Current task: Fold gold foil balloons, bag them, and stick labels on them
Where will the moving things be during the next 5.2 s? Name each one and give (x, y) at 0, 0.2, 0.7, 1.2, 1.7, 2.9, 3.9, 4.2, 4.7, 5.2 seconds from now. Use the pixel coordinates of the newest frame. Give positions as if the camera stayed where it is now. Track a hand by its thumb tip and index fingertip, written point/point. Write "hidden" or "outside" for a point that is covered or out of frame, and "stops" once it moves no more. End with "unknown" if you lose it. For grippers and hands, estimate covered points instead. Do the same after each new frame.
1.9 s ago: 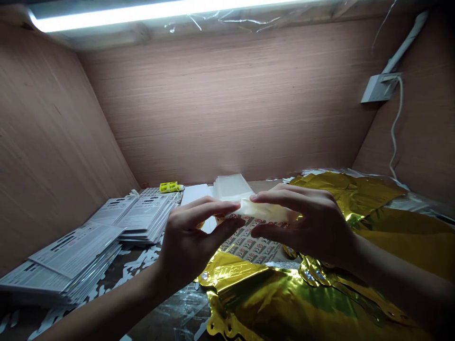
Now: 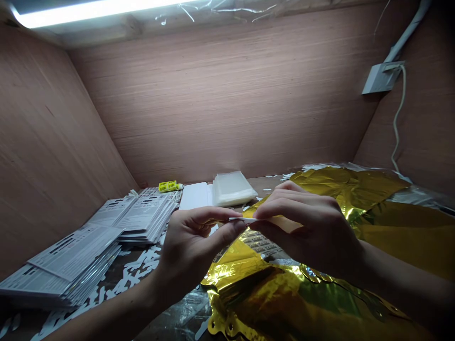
sheet of CE label stickers: (260, 239) (260, 241) (260, 255) (265, 264) (243, 244) (226, 213) stops
small CE label sticker: hidden hidden (243, 225) (246, 235) (252, 211) hidden hidden hidden hidden hidden
left hand: (246, 227)/(247, 220) (247, 223)/(246, 222) (250, 233)/(245, 240) (258, 247)/(252, 251) (238, 214)/(235, 230) (201, 197)/(209, 210) stops
right hand: (255, 224)/(260, 225) (253, 226)/(259, 225) (255, 232)/(250, 231) (249, 233)/(249, 242) (259, 214)/(254, 219) (224, 269)/(227, 279) (223, 266)/(226, 273) (224, 272)/(226, 280) (224, 271)/(224, 278) unknown

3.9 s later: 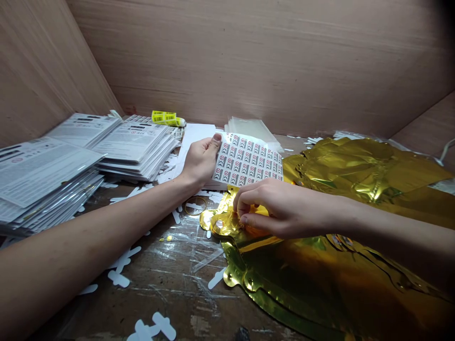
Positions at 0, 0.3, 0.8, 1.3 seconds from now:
right hand: (245, 220)/(246, 227) (253, 228)/(251, 236) (248, 226)/(246, 233) unknown

